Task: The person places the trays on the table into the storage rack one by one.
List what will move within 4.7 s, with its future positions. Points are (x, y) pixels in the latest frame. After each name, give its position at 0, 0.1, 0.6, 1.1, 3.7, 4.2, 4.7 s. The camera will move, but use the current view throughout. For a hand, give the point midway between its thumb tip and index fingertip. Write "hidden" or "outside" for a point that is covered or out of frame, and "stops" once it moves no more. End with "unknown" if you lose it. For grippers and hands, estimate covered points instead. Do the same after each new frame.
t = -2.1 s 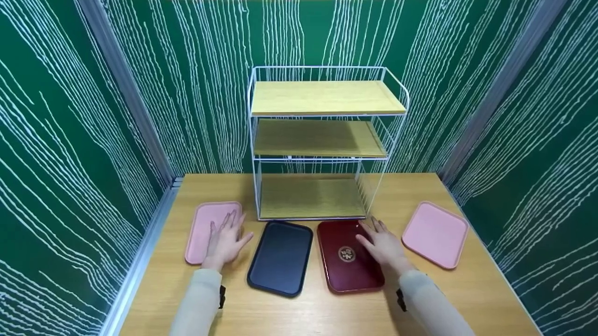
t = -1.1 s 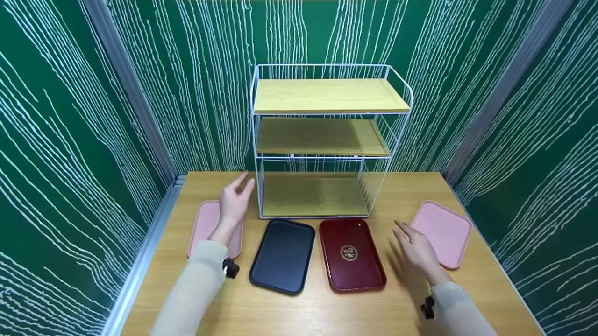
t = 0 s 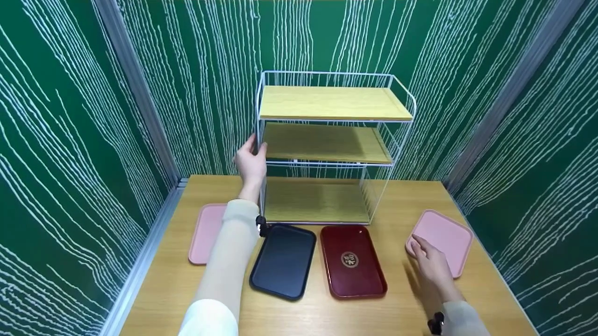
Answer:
left hand: (271, 135) (272, 135) (273, 135) (272, 137) (274, 144) stops

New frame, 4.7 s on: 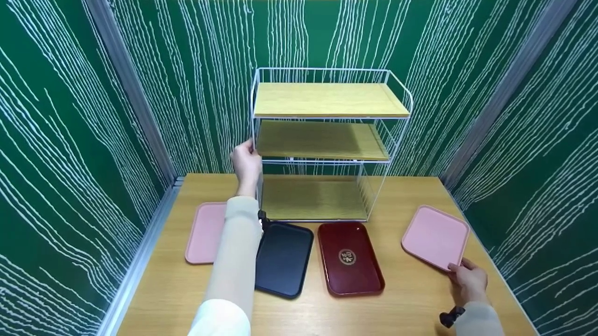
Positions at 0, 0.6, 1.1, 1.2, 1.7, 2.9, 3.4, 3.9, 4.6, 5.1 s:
pink tray: (435, 238) (434, 238) (434, 238) (434, 237) (435, 236) (427, 206) (433, 191) (433, 184) (424, 175) (410, 168)
right hand: (467, 261) (467, 258) (467, 259) (468, 259) (469, 257) (461, 231) (467, 219) (467, 215) (460, 207) (448, 199)

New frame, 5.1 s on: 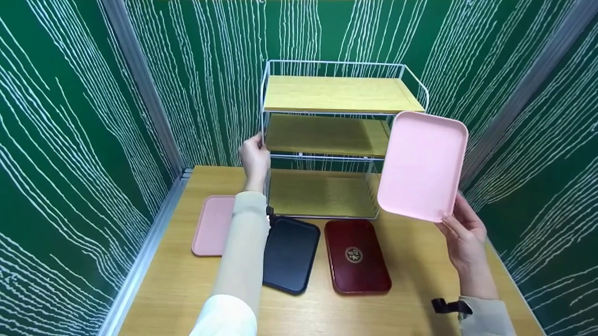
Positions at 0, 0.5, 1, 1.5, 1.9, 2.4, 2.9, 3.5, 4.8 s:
pink tray: (422, 167) (403, 154) (378, 138) (376, 116) (381, 100) (379, 101) (379, 101) (378, 99) (373, 94)
right hand: (462, 201) (443, 188) (422, 170) (425, 140) (430, 119) (429, 115) (425, 119) (422, 116) (419, 113)

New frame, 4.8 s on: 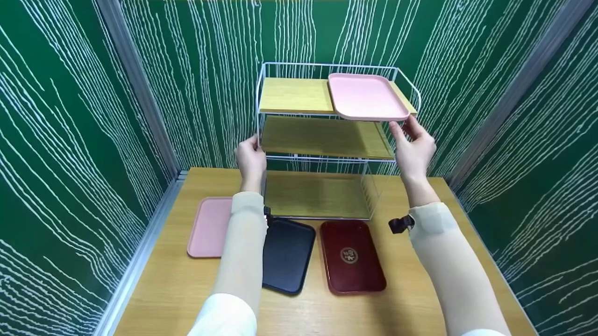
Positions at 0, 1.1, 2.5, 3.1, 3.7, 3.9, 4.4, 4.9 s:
dark red tray with gold emblem: (349, 255) (349, 255) (349, 255) (349, 255) (350, 254) (351, 254) (352, 252) (349, 240)
right hand: (412, 115) (387, 242) (388, 262) (389, 261) (390, 258) (392, 257) (392, 254) (391, 242)

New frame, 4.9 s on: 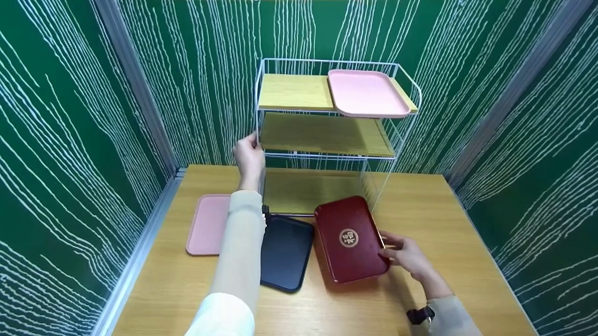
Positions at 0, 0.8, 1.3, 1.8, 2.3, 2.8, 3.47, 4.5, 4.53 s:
dark red tray with gold emblem: (349, 238) (341, 216) (338, 208) (328, 192) (319, 176) (310, 159) (298, 136) (299, 113) (299, 113)
right hand: (390, 239) (386, 220) (384, 211) (377, 195) (369, 181) (360, 165) (346, 145) (348, 115) (348, 115)

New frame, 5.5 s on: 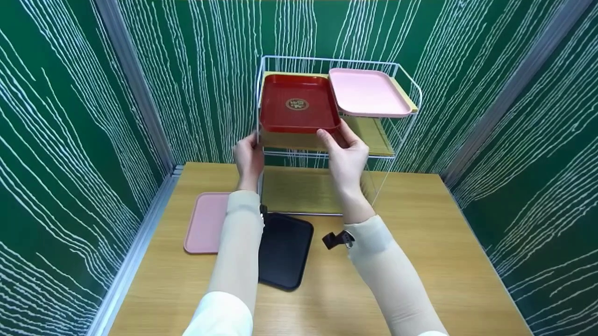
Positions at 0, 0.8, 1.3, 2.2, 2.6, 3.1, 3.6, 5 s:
dark red tray with gold emblem: (297, 105) (292, 94) stops
left hand: (271, 135) (274, 138) (274, 139) (274, 140) (274, 138) (274, 142) (275, 141) (271, 149)
right hand: (339, 120) (333, 109) (332, 107) (332, 115) (354, 123) (418, 131) (414, 135) (411, 142)

